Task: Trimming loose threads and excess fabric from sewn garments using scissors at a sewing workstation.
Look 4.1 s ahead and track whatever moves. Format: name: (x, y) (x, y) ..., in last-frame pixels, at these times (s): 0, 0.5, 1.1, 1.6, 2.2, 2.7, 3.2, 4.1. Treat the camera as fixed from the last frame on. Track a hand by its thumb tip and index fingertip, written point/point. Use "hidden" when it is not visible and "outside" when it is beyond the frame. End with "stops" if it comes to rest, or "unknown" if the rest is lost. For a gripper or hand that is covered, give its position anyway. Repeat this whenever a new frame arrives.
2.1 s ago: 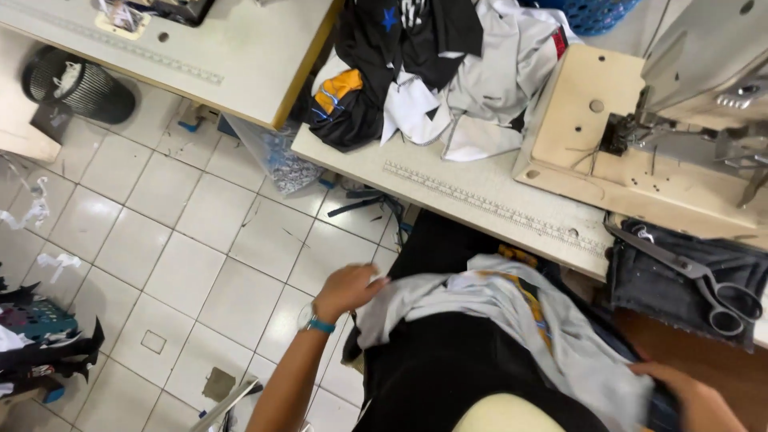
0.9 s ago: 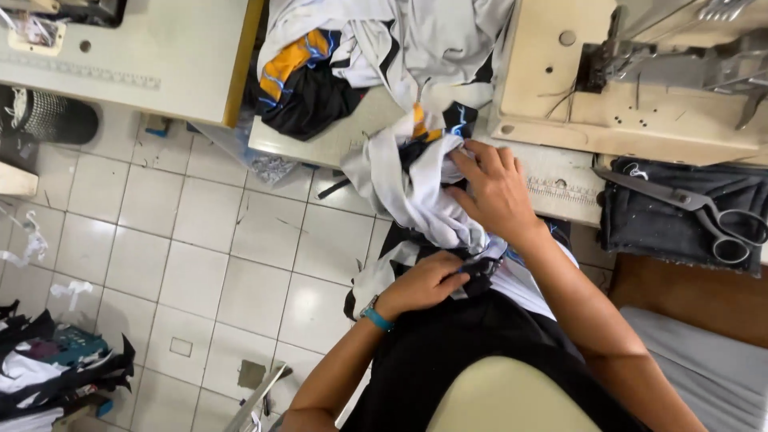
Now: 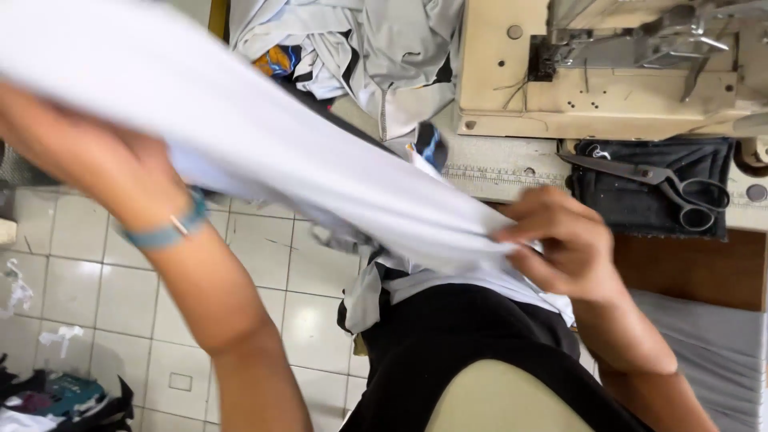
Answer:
white and black jersey with orange lightning print: (288, 156) (390, 126) (349, 98) (376, 108) (372, 113) (385, 102) (370, 110) (360, 116)
right hand: (511, 234)/(509, 229) (483, 197)/(486, 177) (471, 189)/(477, 187) (506, 185)/(519, 179) (508, 213)/(504, 210) (532, 210)/(540, 169) (525, 186)/(527, 184) (519, 208)/(519, 189)

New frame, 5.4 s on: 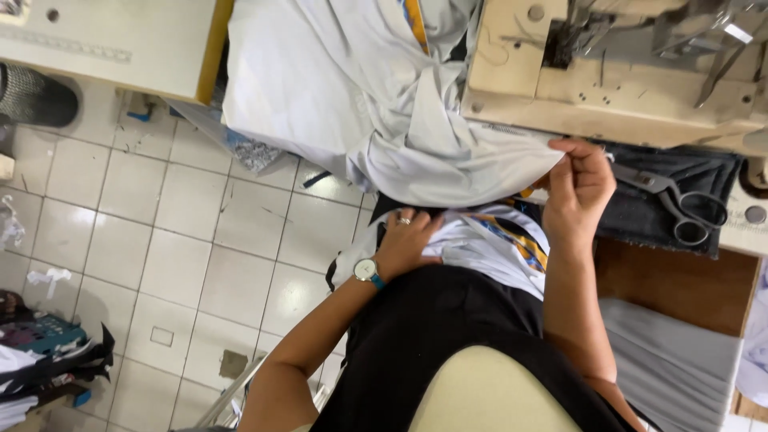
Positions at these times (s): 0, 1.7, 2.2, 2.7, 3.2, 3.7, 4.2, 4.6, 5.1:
white jersey with orange and blue print: (462, 246) (86, 407) outside outside hidden hidden hidden hidden hidden
white and black jersey with orange lightning print: (372, 114) (211, 101) (4, 71) outside outside (147, 39) (151, 33) (156, 33) (146, 35)
stool with gold cushion: hidden hidden hidden hidden outside (379, 308) (411, 295) (358, 285) (201, 244)
left hand: (439, 260)/(440, 220) (128, 363)/(120, 386) outside outside outside outside outside (168, 12)/outside (170, 12)/outside
right hand: (566, 155)/(556, 145) (159, 10)/(137, 5) unknown

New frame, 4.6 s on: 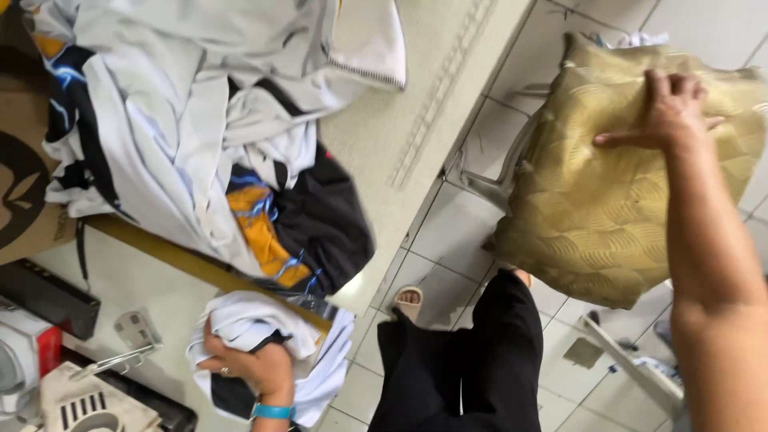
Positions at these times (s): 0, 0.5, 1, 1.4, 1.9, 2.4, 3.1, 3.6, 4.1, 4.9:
white and black jersey with orange lightning print: (264, 348) (266, 359) outside outside outside outside outside outside outside outside
stool with gold cushion: (630, 174) (507, 360) outside outside outside (389, 391) hidden hidden hidden hidden
left hand: (242, 329)/(211, 321) (244, 327)/(210, 321) outside outside outside outside outside outside outside outside
right hand: (597, 145)/(648, 73) (488, 323)/(540, 273) (440, 404)/(488, 364) outside/(438, 408) outside (385, 407)/(394, 374) outside outside unknown

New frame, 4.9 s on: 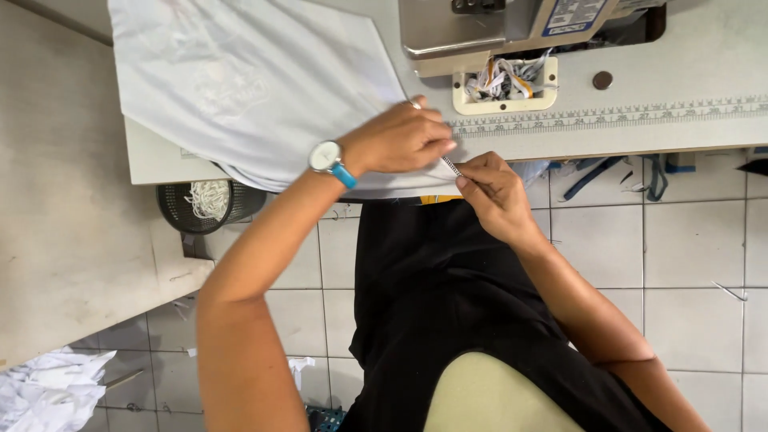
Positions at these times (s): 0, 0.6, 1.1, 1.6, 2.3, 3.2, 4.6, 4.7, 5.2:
white and black jersey with orange lightning print: (276, 102) (294, 61) (306, 34) (301, 13) (282, 8) (266, 46) (296, 131) (280, 123) (320, 124)
left hand: (454, 147)/(435, 158) outside (454, 6)/outside outside (471, 46)/(475, 24) (445, 99)/(393, 29) (351, 129)/(342, 108) (315, 137)/(304, 124) (343, 152)/(334, 150)
right hand: (460, 178)/(451, 172) (488, 98)/(488, 102) (510, 79)/(506, 80) (498, 66)/(496, 68) (504, 75)/(495, 79) (515, 125)/(510, 124) (510, 113)/(509, 112) (512, 113)/(510, 113) (547, 94)/(542, 109)

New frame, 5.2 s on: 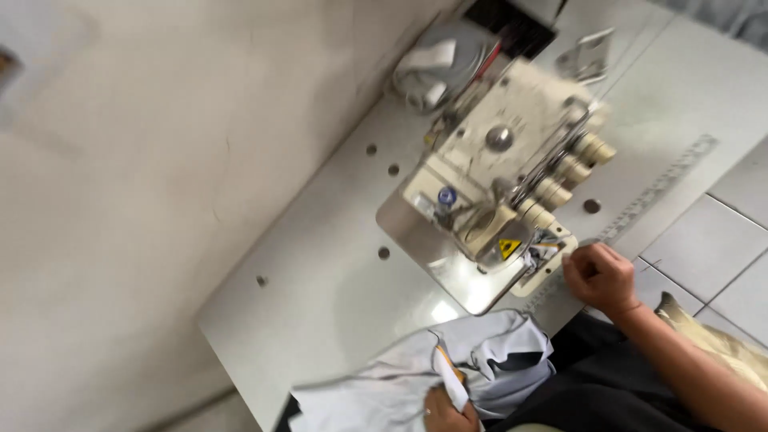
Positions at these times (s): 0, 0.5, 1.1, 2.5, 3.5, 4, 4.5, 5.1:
white and black jersey with orange lightning print: (426, 378) (418, 384) (451, 398) outside outside outside outside outside
stool with gold cushion: (714, 348) (714, 348) outside outside outside outside hidden hidden
left hand: (460, 388)/(449, 388) (464, 407)/(458, 381) (478, 402)/(456, 371) outside outside outside outside outside
right hand: (568, 254)/(575, 265) (585, 306)/(585, 310) outside outside outside outside outside outside

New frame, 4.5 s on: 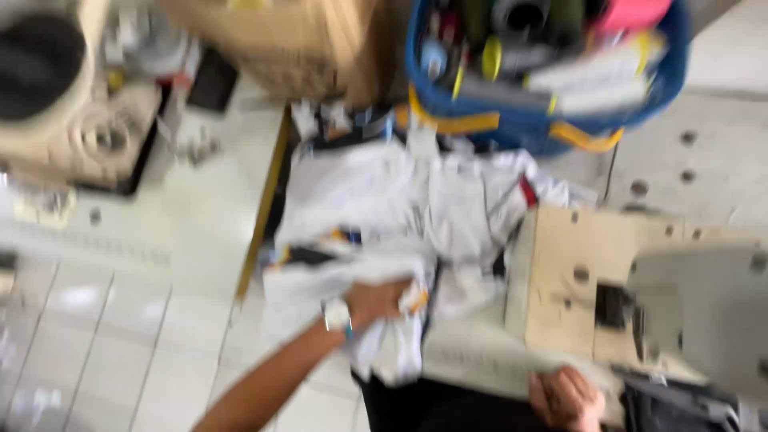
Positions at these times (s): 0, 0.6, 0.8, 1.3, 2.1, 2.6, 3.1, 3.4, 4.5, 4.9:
white and black jersey with orange lightning print: (354, 306) (428, 425) outside outside outside outside outside outside outside outside
large dark tailor's scissors: hidden outside outside outside (693, 420) (691, 400) outside outside outside outside
left hand: (413, 310)/(416, 280) outside outside outside outside/(560, 423) outside/(527, 422) (530, 429)/(526, 415) outside/(541, 429) outside/(512, 418) outside
right hand: (536, 368)/(550, 396) outside outside outside (692, 424)/(702, 395) outside/(737, 415) outside outside outside outside

